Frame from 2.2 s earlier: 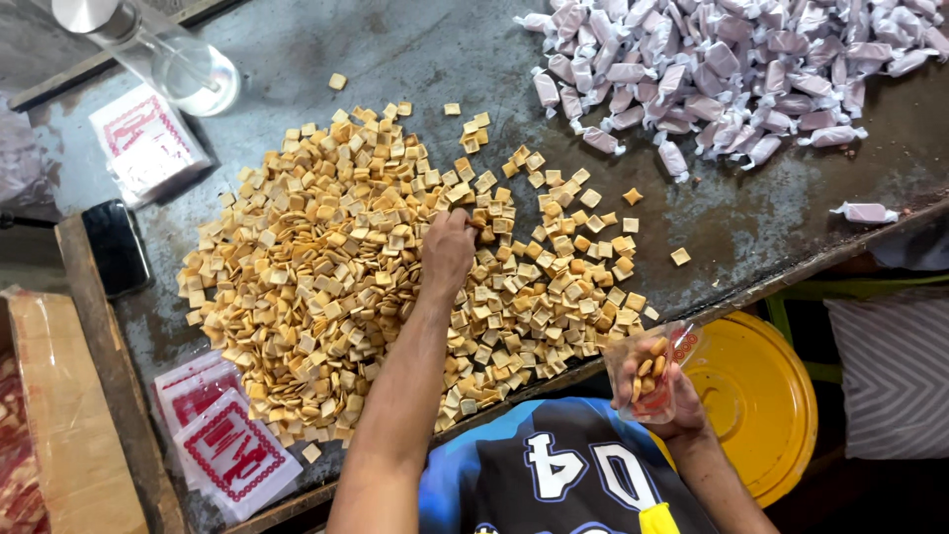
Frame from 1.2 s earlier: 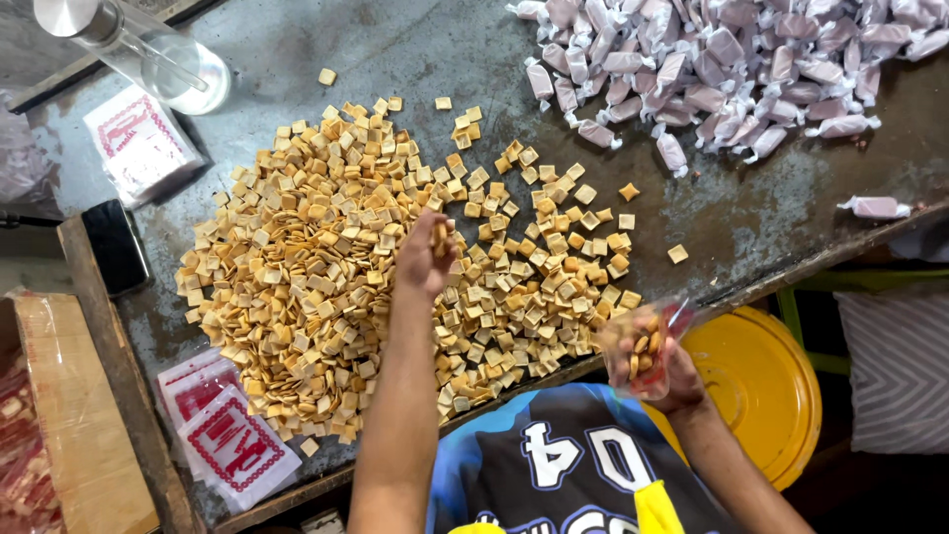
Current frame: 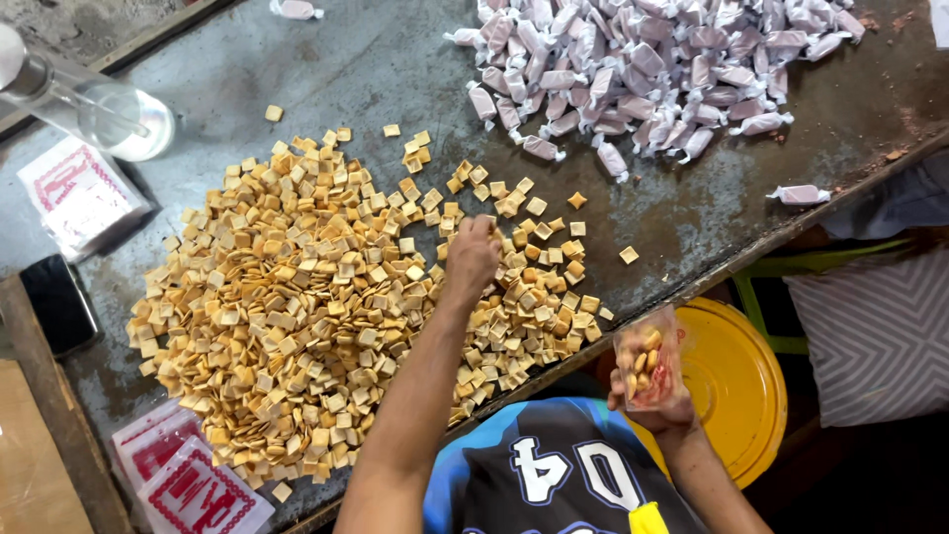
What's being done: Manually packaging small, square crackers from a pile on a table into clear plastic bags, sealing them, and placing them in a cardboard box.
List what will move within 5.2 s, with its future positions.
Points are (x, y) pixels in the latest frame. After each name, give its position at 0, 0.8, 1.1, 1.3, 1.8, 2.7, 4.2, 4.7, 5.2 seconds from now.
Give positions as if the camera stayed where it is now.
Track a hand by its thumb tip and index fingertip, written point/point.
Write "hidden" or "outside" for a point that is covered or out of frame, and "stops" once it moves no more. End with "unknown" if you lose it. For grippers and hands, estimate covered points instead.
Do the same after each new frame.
clear plastic bag with red print: (648, 360) (619, 343) (633, 352) (623, 351) (632, 350) (502, 353) (610, 351) (684, 356) (677, 368)
left hand: (501, 245)/(497, 235) (508, 268)/(518, 251) (467, 279)/(464, 277) (523, 270)/(524, 261) (482, 274)/(478, 258) (475, 381)/(493, 351) (508, 273)/(521, 256) (473, 286)/(472, 274) (516, 306)/(524, 303)
right hand: (673, 349)/(642, 346) (638, 348)/(614, 329) (652, 364)/(622, 345) (642, 361)/(617, 337) (650, 362)/(627, 335) (521, 378)/(494, 345) (627, 306)/(591, 305) (689, 332)/(643, 317) (676, 340)/(633, 325)

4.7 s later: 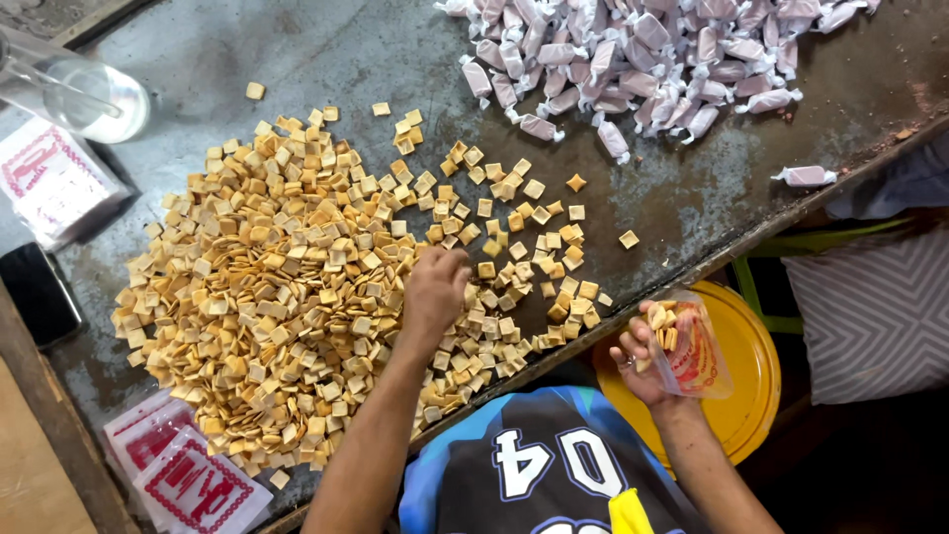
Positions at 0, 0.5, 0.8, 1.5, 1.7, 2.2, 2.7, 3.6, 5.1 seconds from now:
clear plastic bag with red print: (685, 344) (678, 357) (681, 361) (690, 341) (690, 342) (682, 341) (683, 352) (717, 365) (651, 355)
left hand: (470, 273)/(469, 260) (515, 294)/(524, 291) (542, 299)/(537, 294) (533, 302)/(535, 297) (546, 321)/(547, 311) (515, 302)/(509, 296) (564, 320)/(559, 315) (593, 285)/(584, 288) (480, 280)/(473, 272)
right hand: (690, 320)/(644, 304) (677, 327)/(634, 313) (680, 333)/(637, 316) (688, 309)/(646, 302) (689, 314)/(648, 304) (679, 315)/(638, 306) (681, 325)/(638, 315) (718, 335)/(678, 320) (648, 324)/(610, 316)

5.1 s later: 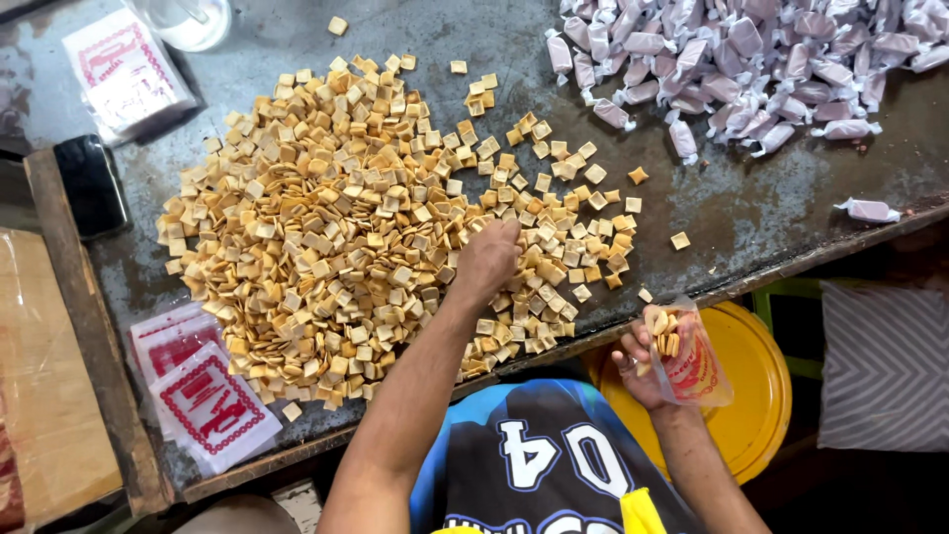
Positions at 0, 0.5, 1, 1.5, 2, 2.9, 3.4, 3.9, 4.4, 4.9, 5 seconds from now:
clear plastic bag with red print: (685, 356) (678, 339) (682, 341) (610, 315) (505, 314) (480, 306) (554, 293) (564, 279) (620, 300) (597, 318) (601, 320)
handful of square crackers: hidden (464, 276) (469, 274) (474, 271) (441, 303) hidden hidden hidden hidden hidden hidden
left hand: (520, 257)/(514, 248) (453, 237)/(477, 242) (527, 255)/(522, 251) (474, 239)/(478, 244) (435, 295)/(433, 280) (441, 317)/(443, 295) (549, 291)/(563, 267) (548, 286)/(554, 230) (476, 353)/(476, 328) (489, 336)/(483, 330) (471, 317)/(475, 309)
right hand: (686, 326)/(649, 311) (681, 300)/(646, 296) (692, 302)/(660, 301) (646, 291)/(605, 277) (542, 322)/(535, 292) (531, 297)/(506, 275) (589, 263)/(535, 274) (586, 267)/(567, 268) (662, 268)/(611, 295) (632, 300)/(589, 289) (638, 305)/(594, 296)

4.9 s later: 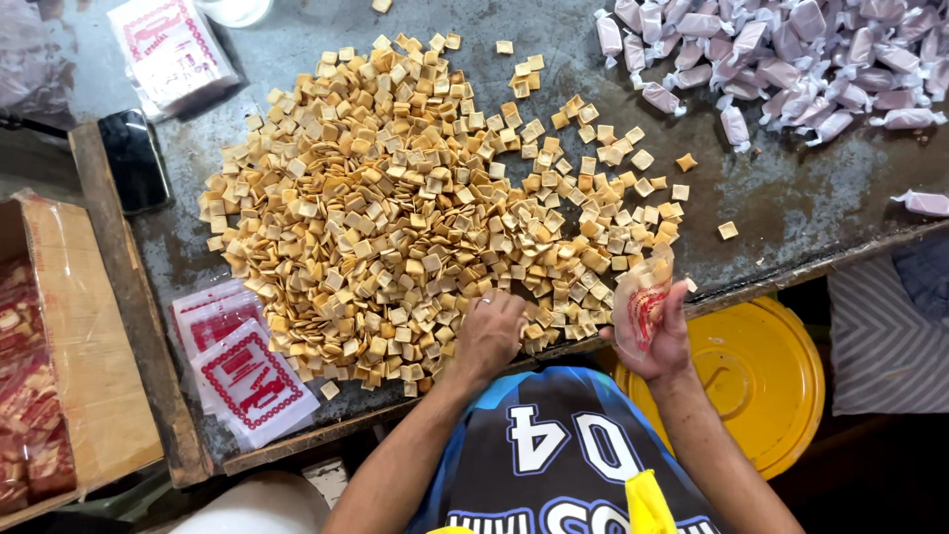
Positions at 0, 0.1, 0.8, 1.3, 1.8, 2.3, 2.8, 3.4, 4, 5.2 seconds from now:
clear plastic bag with red print: (644, 306) (647, 308) (679, 284) (706, 284) (699, 295) (705, 312) (716, 307) (725, 304) (700, 309) (710, 305)
left hand: (525, 322)/(519, 316) (510, 301)/(514, 294) (504, 242)/(507, 232) (543, 253)/(536, 249) (562, 241)/(562, 237) (597, 264)/(594, 256) (565, 247)/(562, 233) (581, 291)/(580, 286) (569, 308)/(573, 303) (539, 267)/(535, 265)
right hand: (681, 288)/(637, 276) (686, 293)/(641, 283) (723, 269)/(677, 275) (751, 273)/(703, 272) (742, 288)/(692, 283) (751, 303)/(699, 299) (764, 300)/(709, 299) (772, 296)/(719, 291) (743, 303)/(692, 293) (753, 299)/(705, 288)

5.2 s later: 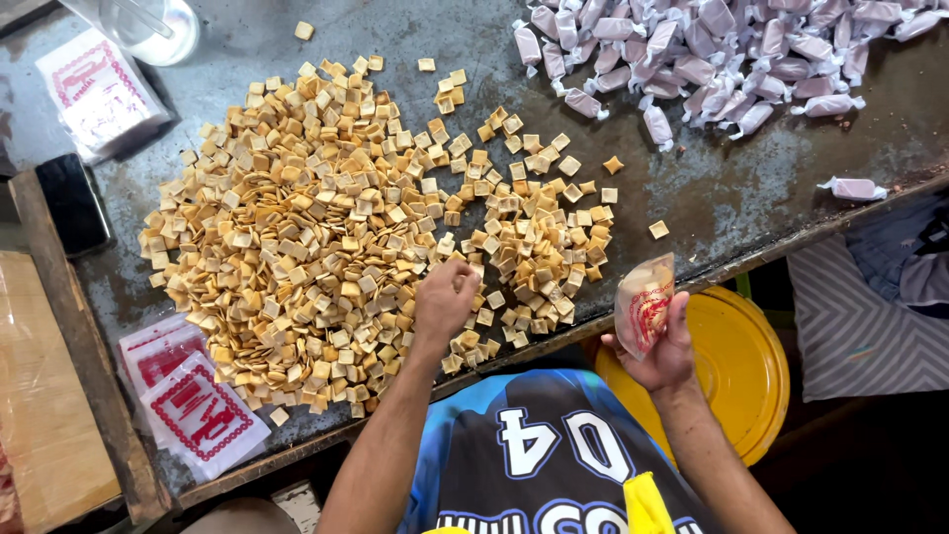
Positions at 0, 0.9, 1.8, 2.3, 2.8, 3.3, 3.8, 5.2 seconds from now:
clear plastic bag with red print: (644, 306) (611, 310) (556, 308) (562, 306) (544, 316) (510, 335) (497, 332) (626, 318)
left hand: (478, 278)/(476, 277) (516, 279)/(510, 269) (515, 303)/(529, 283) (513, 305)/(526, 286) (507, 366)/(529, 356) (472, 344)/(486, 323) (455, 351)/(456, 294) (525, 275)/(522, 267)
right hand: (684, 297)/(637, 289) (655, 291)/(605, 290) (614, 287)/(556, 273) (604, 305)/(559, 272) (568, 317)/(561, 307) (539, 326)/(526, 314) (516, 336)/(506, 312) (661, 291)/(616, 289)

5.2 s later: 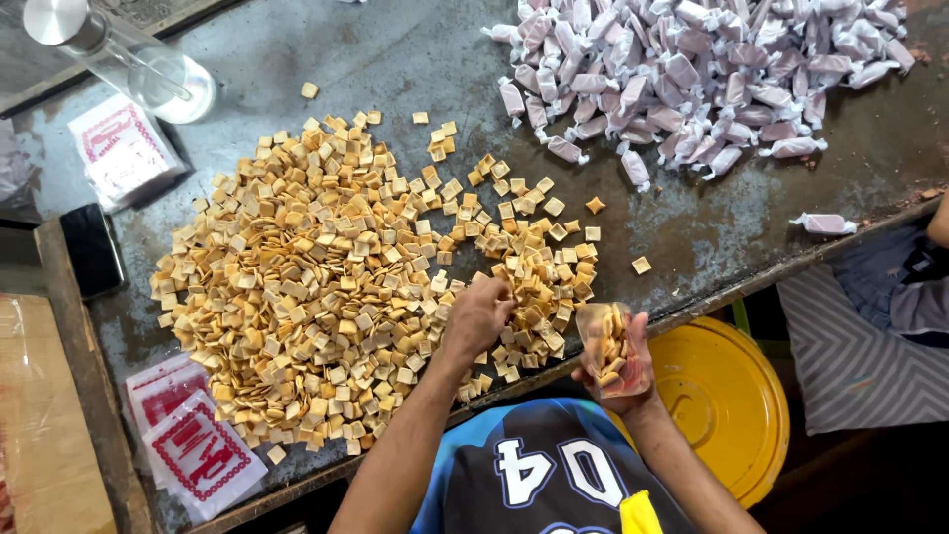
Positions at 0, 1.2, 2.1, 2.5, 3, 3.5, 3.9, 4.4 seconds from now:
clear plastic bag with red print: (611, 349) (572, 349) (593, 339) (585, 338) (577, 356) (579, 366) (595, 360) (600, 349)
left hand: (513, 308)/(509, 300) (400, 296)/(398, 284) (373, 259)/(371, 257) (404, 280)/(404, 280) (412, 292)/(411, 285) (373, 289)/(373, 279) (417, 287)/(414, 279) (420, 291)/(409, 288)
right hand: (644, 321)/(600, 320) (606, 323)/(558, 329) (625, 314)/(586, 316) (618, 316)/(580, 315) (612, 335)/(562, 336) (614, 345)/(561, 346) (631, 340)/(583, 337) (635, 326)/(591, 325)

